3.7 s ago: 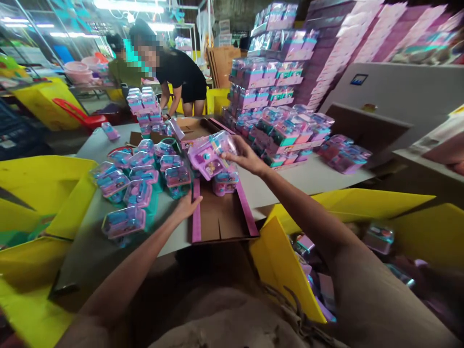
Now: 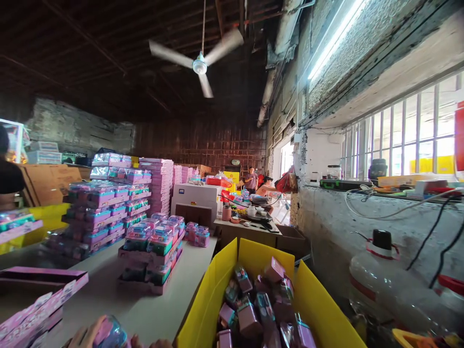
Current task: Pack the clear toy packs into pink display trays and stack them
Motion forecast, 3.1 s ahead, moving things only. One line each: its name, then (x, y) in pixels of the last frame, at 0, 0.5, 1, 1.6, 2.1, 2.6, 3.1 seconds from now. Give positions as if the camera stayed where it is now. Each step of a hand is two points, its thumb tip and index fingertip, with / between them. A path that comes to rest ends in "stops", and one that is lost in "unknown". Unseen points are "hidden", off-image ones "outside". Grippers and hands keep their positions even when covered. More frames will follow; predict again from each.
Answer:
purple toy pack: hidden outside outside (114, 343) outside stops

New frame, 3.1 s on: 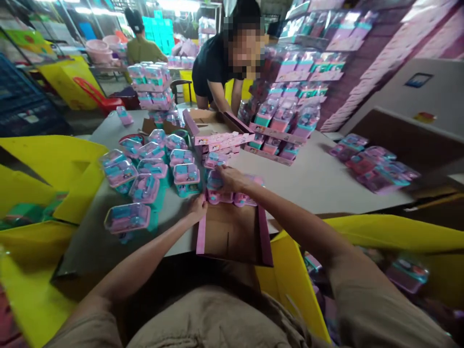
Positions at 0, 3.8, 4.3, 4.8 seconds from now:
pink cardboard display tray: (232, 227) hidden hidden (232, 263)
purple toy pack: (218, 185) hidden hidden (204, 202)
pink toy pack: hidden hidden outside (171, 237)

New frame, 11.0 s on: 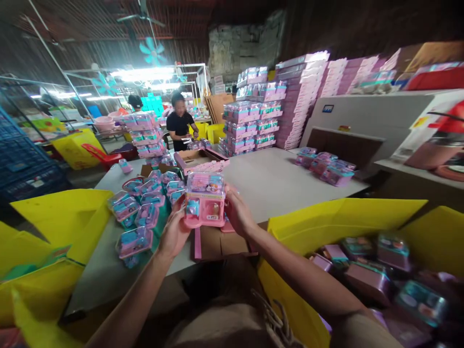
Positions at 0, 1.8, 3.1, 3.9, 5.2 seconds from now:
pink cardboard display tray: (223, 242) (223, 242) hidden (214, 237) (214, 237)
pink toy pack: (229, 224) (229, 224) (229, 224) (233, 212) (224, 208)
pink toy pack: (205, 199) (205, 218) (203, 217) (211, 216) (203, 214)
left hand: (188, 205)/(188, 193) (181, 209)/(196, 210) unknown
right hand: (225, 186)/(215, 182) (221, 230)/(210, 200) (207, 226)/(205, 205) (231, 219)/(226, 199) (226, 218)/(220, 195)

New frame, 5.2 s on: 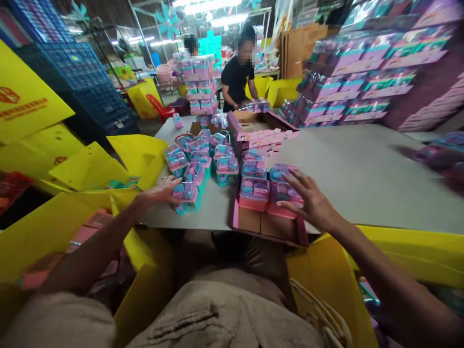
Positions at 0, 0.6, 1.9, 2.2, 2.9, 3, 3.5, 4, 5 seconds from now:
teal toy pack: (186, 196) (257, 200) (290, 221) stops
teal toy pack: (195, 175) (195, 175) (195, 175) (195, 175) (220, 187) (228, 194) (252, 210) stops
left hand: (183, 199)/(182, 182) (255, 216)/(251, 182) (245, 201)/(243, 191) (201, 174)/(190, 164) (213, 186)/(212, 177) (219, 190)/(221, 187) (242, 220)/(235, 218) (234, 208)/(235, 197) (252, 185)/(248, 165)
right hand: (279, 203)/(282, 174) (259, 224)/(261, 179) (300, 226)/(300, 202) (266, 223)/(256, 209) (234, 181)/(236, 173) (237, 189)/(242, 170) (254, 216)/(245, 197) (256, 215)/(251, 193) (318, 182)/(317, 165)

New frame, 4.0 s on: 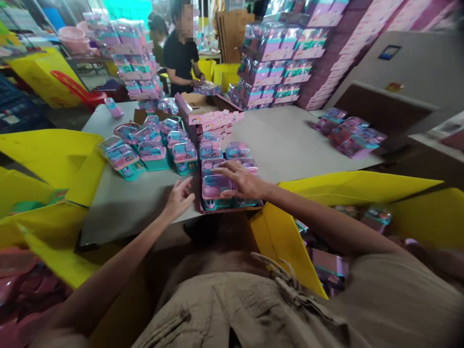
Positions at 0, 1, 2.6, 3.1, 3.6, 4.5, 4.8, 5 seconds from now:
pink cardboard display tray: (232, 193) (232, 193) (233, 193) (259, 162) (260, 165) (271, 111) stops
purple toy pack: (211, 152) (211, 152) (224, 148) (263, 125) (266, 128) hidden hidden hidden
purple toy pack: (238, 151) (238, 151) (253, 149) (288, 128) (289, 135) hidden hidden hidden
pink toy pack: (246, 166) (246, 166) (251, 166) (283, 139) (283, 148) hidden hidden hidden
pink toy pack: (212, 167) (212, 167) (221, 162) (257, 133) (258, 139) hidden hidden hidden
teal toy pack: (248, 193) (248, 193) (246, 194) (277, 154) (270, 169) hidden hidden hidden
teal toy pack: (217, 190) (218, 189) (215, 186) (252, 142) (250, 152) hidden hidden hidden
left hand: (199, 192)/(198, 181) (211, 165)/(205, 147) (207, 165)/(212, 163) (239, 128)/(248, 135) (235, 158)/(235, 161) (242, 161)/(240, 162) (193, 156)/(195, 152) (169, 140)/(169, 137)
right hand: (220, 192)/(212, 173) (264, 152)/(261, 138) (262, 181)/(257, 182) (280, 153)/(281, 159) (280, 165)/(278, 160) (271, 129)/(271, 124) (254, 124)/(249, 119) (225, 117)/(217, 110)

